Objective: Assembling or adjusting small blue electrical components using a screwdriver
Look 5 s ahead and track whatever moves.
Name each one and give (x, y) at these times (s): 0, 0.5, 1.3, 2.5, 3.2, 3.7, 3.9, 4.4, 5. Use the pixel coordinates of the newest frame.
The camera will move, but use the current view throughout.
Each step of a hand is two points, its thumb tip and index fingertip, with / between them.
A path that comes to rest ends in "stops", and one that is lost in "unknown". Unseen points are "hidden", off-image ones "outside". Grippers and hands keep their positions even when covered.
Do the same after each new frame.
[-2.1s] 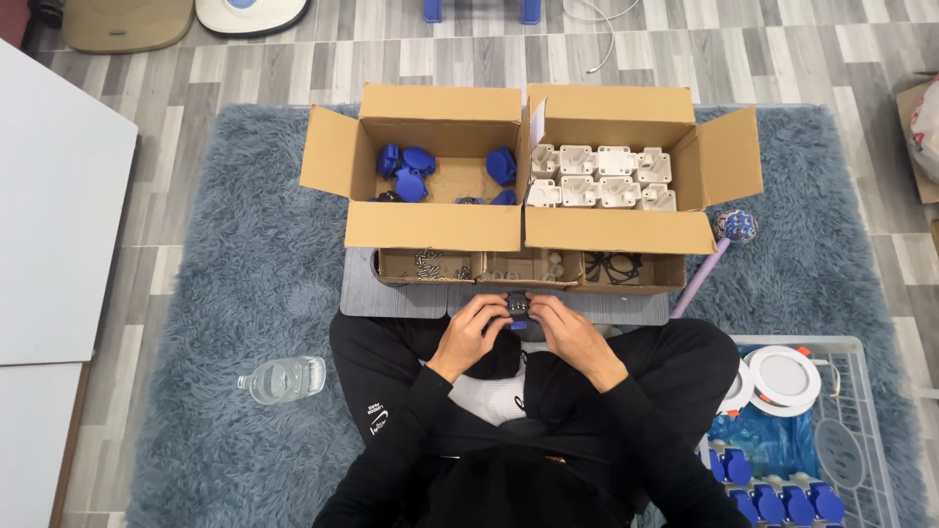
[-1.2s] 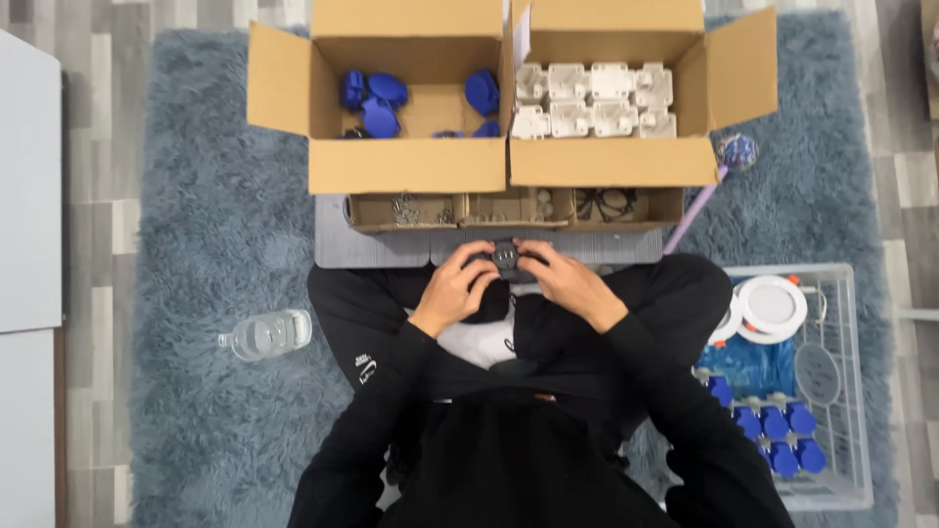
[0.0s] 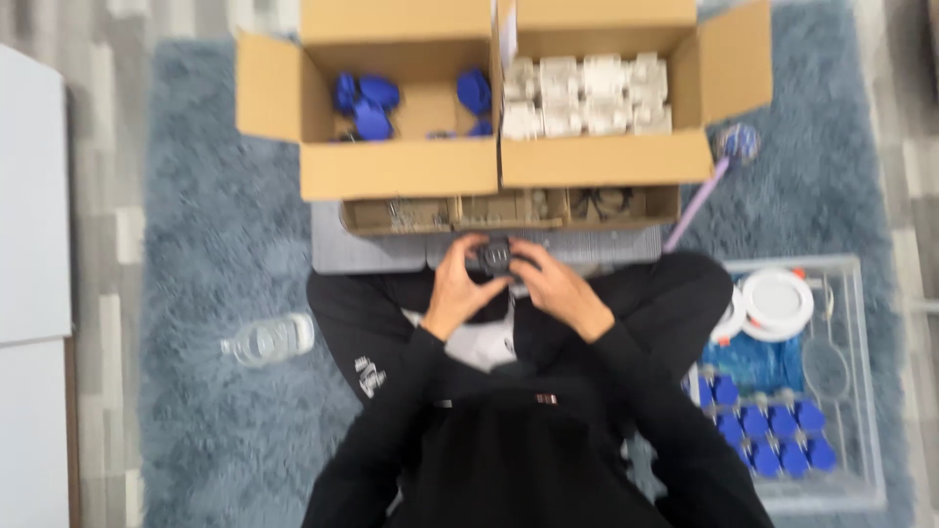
blue socket cover with black insert: (494, 258) (496, 264) (472, 270) (460, 263) (468, 268) (470, 268) (471, 271) (458, 272) (445, 272)
white socket housing: (647, 75) (647, 75) (647, 75) (648, 71) (649, 73) (671, 86) (670, 163) (558, 288) (549, 294)
left hand: (508, 279)/(482, 236) (511, 287)/(482, 242) (493, 295)/(454, 250) (478, 289)/(459, 242) (483, 294)/(463, 245) (482, 293)/(470, 248) (483, 296)/(471, 253) (465, 294)/(456, 250) (447, 294)/(442, 250)
right hand: (523, 268)/(510, 264) (527, 277)/(523, 272) (662, 69)/(662, 52) (661, 82)/(663, 70) (665, 82)/(668, 80) (711, 69)/(703, 97) (712, 127)/(671, 110) (579, 258)/(545, 261) (570, 271)/(531, 264)

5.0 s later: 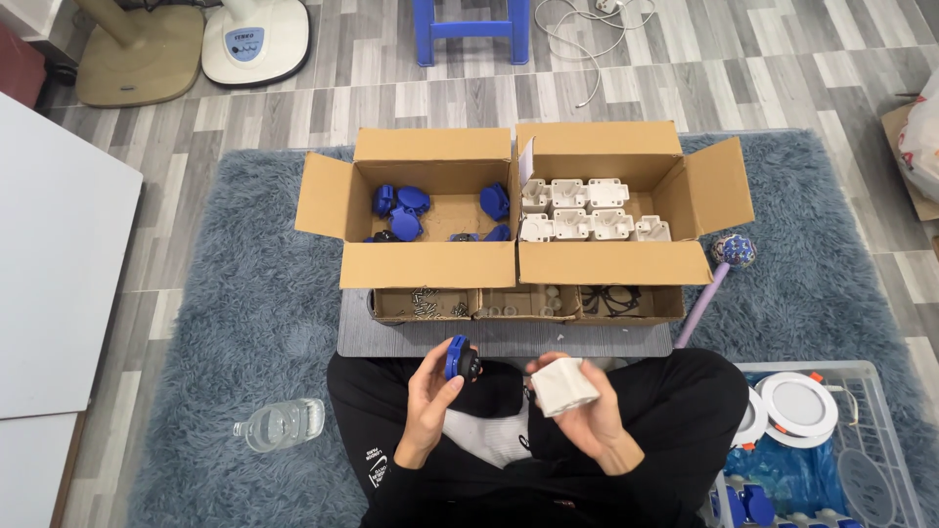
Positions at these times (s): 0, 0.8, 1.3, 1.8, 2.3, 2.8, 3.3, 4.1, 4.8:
blue socket cover with black insert: (462, 361) (462, 360) (507, 389) (517, 394) (517, 394) (507, 403) (492, 397) (481, 385) (481, 389)
white socket housing: (562, 386) (532, 372) (529, 388) (525, 388) (528, 387) (507, 381) (494, 375) stops
left hand: (464, 383)/(460, 340) (463, 384)/(459, 340) (513, 414)/(501, 371) (518, 419)/(519, 373) (516, 418)/(519, 373) (512, 403)/(507, 357) (503, 399)/(494, 357) (490, 380)/(486, 353) (489, 383)/(486, 357)
right hand: (581, 363)/(543, 356) (547, 388)/(541, 363) (519, 417)/(516, 366) (526, 417)/(516, 369) (525, 415)/(520, 372) (524, 421)/(511, 378) (514, 417)/(504, 366) (518, 360)/(509, 329) (518, 312)/(515, 305)

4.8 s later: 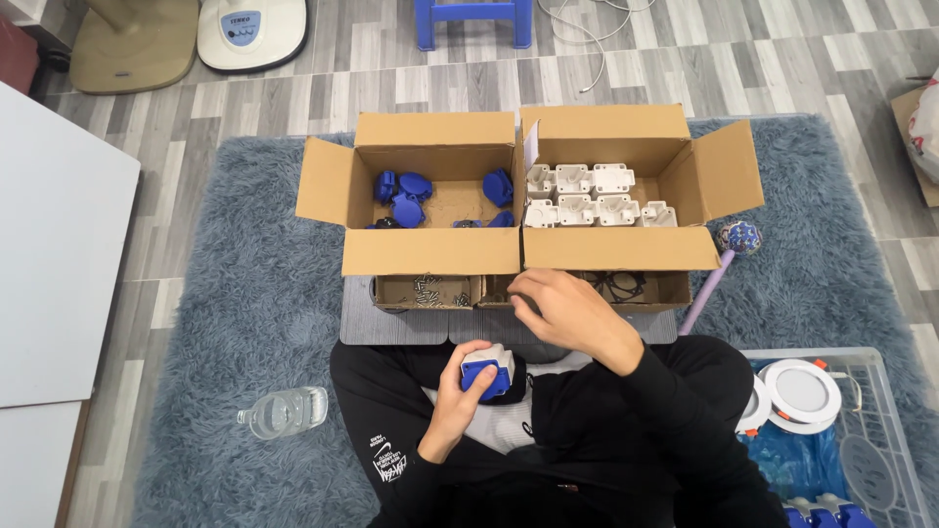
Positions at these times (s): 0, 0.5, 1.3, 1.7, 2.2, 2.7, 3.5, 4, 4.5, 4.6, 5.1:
blue socket cover with black insert: (484, 378) (488, 381) (483, 377) (481, 378) (481, 373) (482, 373) (483, 373) (484, 372) (489, 375) (490, 376) (521, 392)
white socket housing: (491, 359) (494, 360) (490, 358) (489, 359) (489, 355) (489, 354) (493, 356) (494, 356) (496, 357) (497, 358) (519, 370)
small gray plastic plug: hidden hidden hidden hidden (534, 323) (513, 363) (515, 367) (516, 372) (517, 367) (518, 367) hidden
left hand: (492, 373)/(489, 347) (497, 375)/(493, 349) (491, 370)/(490, 347) (490, 370)/(489, 347) (488, 366)/(487, 344) (487, 365)/(488, 344) (491, 364)/(492, 345) (490, 362)/(489, 343) (496, 366)/(494, 347) (497, 368)/(495, 347) (539, 391)/(522, 353)
right hand: (521, 301)/(518, 295) (512, 290)/(517, 302) (504, 300)/(502, 298) (520, 288)/(525, 279) (537, 337)/(531, 323) (523, 376)/(511, 361) (525, 375)/(515, 364) (524, 379)/(515, 369) (522, 376)/(515, 365) (524, 376)/(520, 366) (540, 374)/(532, 364)

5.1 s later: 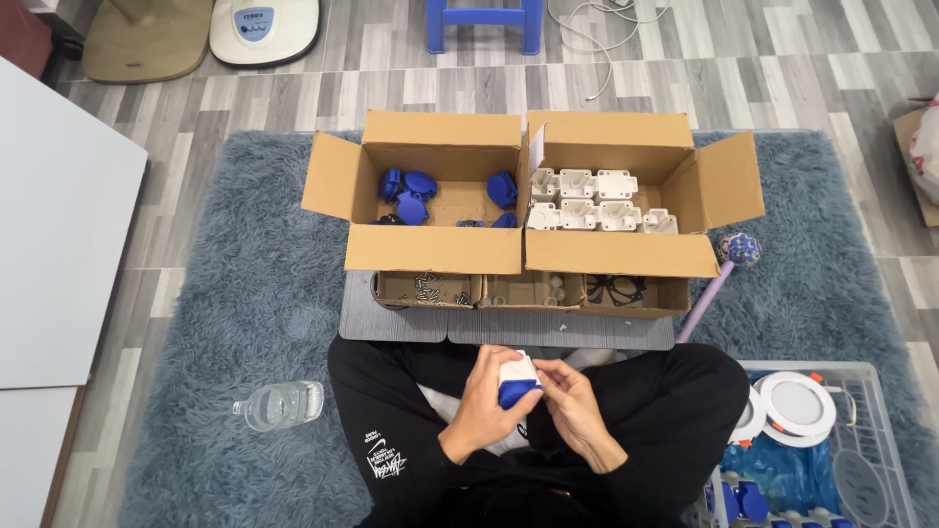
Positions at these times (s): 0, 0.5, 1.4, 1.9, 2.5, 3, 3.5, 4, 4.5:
blue socket cover with black insert: (518, 393) (537, 418) (538, 425) (495, 367) (503, 346) (500, 335) (498, 337) (495, 329) (495, 329)
white socket housing: (516, 371) (537, 393) (538, 400) (508, 354) (505, 357) (499, 347) (498, 347) (494, 339) (494, 339)
orange-handled screwdriver: hidden hidden hidden hidden hidden (566, 445) (596, 326) (502, 284) (519, 279)
left hand: (536, 393)/(520, 355) (557, 425)/(548, 378) (562, 434)/(550, 388) (505, 358)/(503, 335) (521, 367)/(501, 327) (519, 353)/(492, 321) (517, 348)/(486, 320) (510, 349)/(472, 319) (442, 301)/(420, 284)
right hand: (537, 377)/(529, 367) (552, 372)/(525, 380) (557, 378)/(527, 391) (546, 492)/(534, 492) (571, 525)/(529, 502) (579, 449)/(570, 431) (640, 319)/(662, 303) (505, 288)/(514, 274) (533, 282)/(546, 267)

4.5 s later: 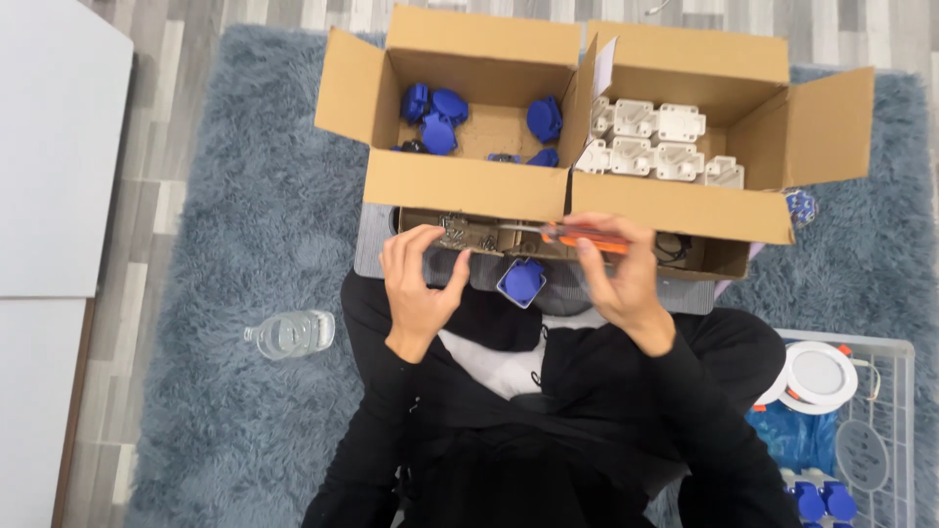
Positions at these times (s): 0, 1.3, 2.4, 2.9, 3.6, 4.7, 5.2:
orange-handled screwdriver: (562, 235) (633, 249) (653, 248) (612, 252) (588, 259) (581, 261) (581, 268)
small metal screw: hidden (489, 254) (561, 281) hidden hidden hidden hidden
left hand: (469, 249)/(445, 230) (488, 252)/(489, 249) (537, 315)/(535, 278) (537, 307)/(533, 272) stops
right hand: (579, 240)/(597, 224) (701, 244)/(722, 227) (667, 247)/(729, 195) (610, 260)/(641, 205) (573, 257)/(579, 201) (586, 278)/(565, 224) (607, 277)/(561, 230)

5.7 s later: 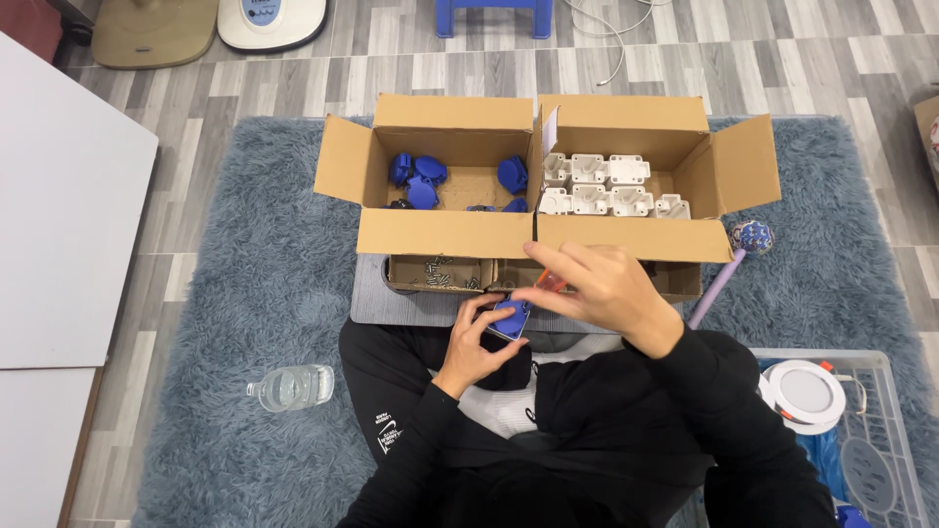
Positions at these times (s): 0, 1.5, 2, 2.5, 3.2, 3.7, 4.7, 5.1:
right hand: (523, 288)/(520, 244) (521, 292)/(513, 247) (532, 297)/(521, 256) (557, 301)/(518, 263) (556, 306)/(518, 265) (552, 306)/(518, 260) (538, 294)/(531, 258) (550, 292)/(585, 244)

